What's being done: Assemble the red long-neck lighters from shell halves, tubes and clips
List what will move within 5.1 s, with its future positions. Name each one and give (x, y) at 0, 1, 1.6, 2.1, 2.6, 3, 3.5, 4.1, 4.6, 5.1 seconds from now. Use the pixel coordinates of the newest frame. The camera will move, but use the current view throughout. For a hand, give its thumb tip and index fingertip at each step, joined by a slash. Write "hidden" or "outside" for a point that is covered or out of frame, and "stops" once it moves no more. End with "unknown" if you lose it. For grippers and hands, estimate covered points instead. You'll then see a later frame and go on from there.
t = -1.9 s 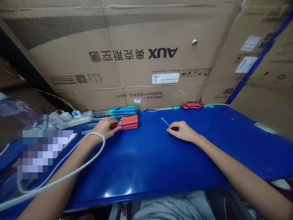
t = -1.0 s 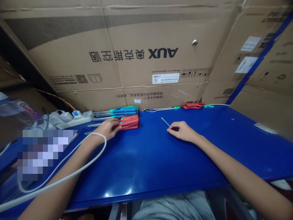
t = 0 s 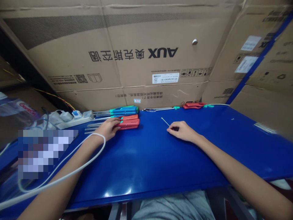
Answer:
small thin screwdriver: (168, 124) (168, 124) (168, 124) (168, 124) (185, 103) (199, 102) (201, 104) (163, 141) (164, 147) (163, 146)
stack of red long-neck lighters: (126, 124) (124, 123) (124, 124) (124, 123) (119, 124) stops
red shell half with slot: (194, 104) (194, 104) (194, 104) (194, 104) (194, 104) (194, 104) (192, 104) (153, 138) (155, 135) (153, 135)
left hand: (122, 126)/(122, 124) (119, 125)/(119, 124) (119, 126)/(119, 123) (120, 125)/(120, 121) (146, 146)/(150, 142) (145, 145)/(149, 142) (145, 144)/(150, 140) (148, 150)/(148, 140) (144, 142)/(147, 134) (143, 142)/(144, 134)
right hand: (168, 130)/(167, 133) (168, 130)/(167, 133) (168, 130)/(167, 133) (168, 130)/(168, 132) (185, 109)/(183, 107) (197, 103)/(199, 102) (196, 107)/(198, 108) (163, 135)/(161, 137) (161, 138)/(163, 141) (161, 139)/(160, 138)

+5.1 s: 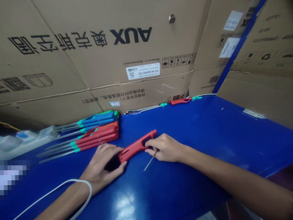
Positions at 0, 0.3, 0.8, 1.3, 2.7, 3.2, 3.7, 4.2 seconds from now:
small thin screwdriver: (151, 160) (151, 159) (152, 157) (157, 149) (149, 152) (150, 140) (151, 138) (149, 137)
pinkish-red shell half with green switch: hidden hidden hidden (131, 152) (136, 148) (137, 147) stops
red shell half with slot: (137, 147) (137, 146) (137, 145) (140, 151) (151, 164) stops
right hand: (147, 151)/(146, 149) (146, 151)/(146, 149) (146, 147)/(146, 147) (150, 139)/(148, 142) (157, 141)/(153, 146) (158, 137)/(156, 140) (160, 136)/(156, 138) (160, 136)/(154, 137)

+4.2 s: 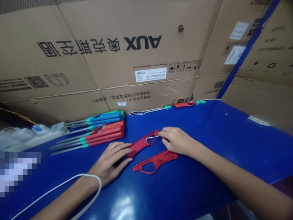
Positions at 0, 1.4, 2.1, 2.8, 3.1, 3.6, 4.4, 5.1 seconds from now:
small thin screwdriver: (153, 137) (158, 141) (163, 119) (172, 110) (170, 112) (170, 113) hidden hidden
pinkish-red shell half with green switch: (141, 144) (143, 150) (146, 130) (155, 123) (153, 126) (153, 127) hidden hidden
red shell half with slot: (156, 162) (156, 162) (139, 139) (132, 133) (133, 136) (132, 136) (101, 122) (100, 123)
left hand: (129, 158)/(134, 150) (133, 172)/(135, 158) (115, 140)/(118, 143) (110, 141)/(114, 144) (111, 141)/(115, 147) (109, 141)/(114, 146) (79, 125)/(81, 129) (78, 125)/(81, 131)
right hand: (164, 137)/(158, 138) (161, 141)/(160, 141) (162, 123)/(165, 130) (170, 115)/(174, 122) (167, 118)/(171, 125) (167, 119)/(171, 125) unknown

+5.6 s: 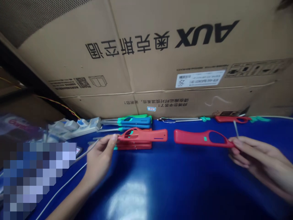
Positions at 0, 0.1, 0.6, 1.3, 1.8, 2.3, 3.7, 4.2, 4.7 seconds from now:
small thin screwdriver: (237, 130) (233, 134) (220, 141) (215, 180) (211, 182) (211, 181) hidden (239, 120) (241, 123)
pinkish-red shell half with green switch: (201, 139) (198, 146) (187, 152) (197, 219) (187, 191) (189, 190) (190, 169) stops
red shell half with slot: (148, 143) (153, 147) (160, 153) (190, 175) (192, 169) (191, 169) hidden hidden (197, 202)
red shell half with green switch: (231, 119) (231, 119) (231, 119) (231, 119) (231, 119) (231, 119) (231, 119) (226, 118) (227, 127)
right hand: (232, 142)/(230, 149) (228, 144)/(228, 151) (220, 152)/(220, 157) (222, 193)/(220, 189) (218, 192)/(219, 188) (221, 197)/(217, 188) unknown

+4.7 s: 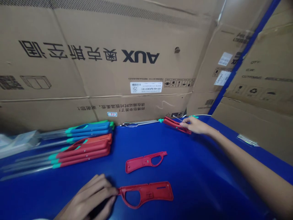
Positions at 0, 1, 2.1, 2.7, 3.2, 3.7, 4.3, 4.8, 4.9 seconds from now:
small thin screwdriver: (179, 120) (152, 148) (165, 179) (172, 134) (160, 139) (139, 169) (141, 149) (153, 140) (153, 141)
red shell half with green switch: (177, 126) (147, 172) (158, 167) (152, 146) (139, 159) (142, 194) (138, 169) (145, 159) (145, 160)
red shell half with slot: hidden (140, 157) (149, 147) (152, 127) (146, 136) (128, 192) (107, 193) (112, 210) (110, 216)
right hand: (176, 125)/(182, 130) (152, 160)/(162, 163) (167, 155)/(166, 162) (157, 144)/(161, 149) (150, 155)/(158, 158) (135, 184)/(143, 199) (142, 157)/(139, 163) (151, 150)/(151, 150) (150, 151)/(151, 150)

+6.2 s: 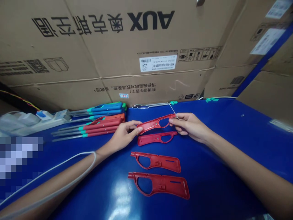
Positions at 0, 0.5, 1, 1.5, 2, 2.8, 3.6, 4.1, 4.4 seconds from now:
small thin screwdriver: (173, 111) (173, 118) (172, 121) (169, 124) (170, 119) (175, 115) (179, 136) (170, 133) (167, 123)
red shell half with green switch: (155, 124) (157, 129) (157, 132) (156, 132) (153, 130) (154, 128) (153, 161) (151, 142) (148, 135)
left hand: (143, 128)/(143, 126) (143, 131)/(145, 128) (145, 138)/(147, 128) (144, 137)/(146, 129) (143, 132)/(144, 125) (143, 130)/(143, 127) (137, 171)/(138, 162) (133, 145)/(134, 136) (135, 149)/(133, 129)
right hand: (168, 121)/(170, 123) (168, 126)/(174, 127) (169, 129)/(174, 130) (170, 131)/(173, 131) (169, 125)/(173, 129) (172, 123)/(178, 129) (178, 146)/(188, 158) (171, 138)/(172, 145) (167, 129)/(169, 136)

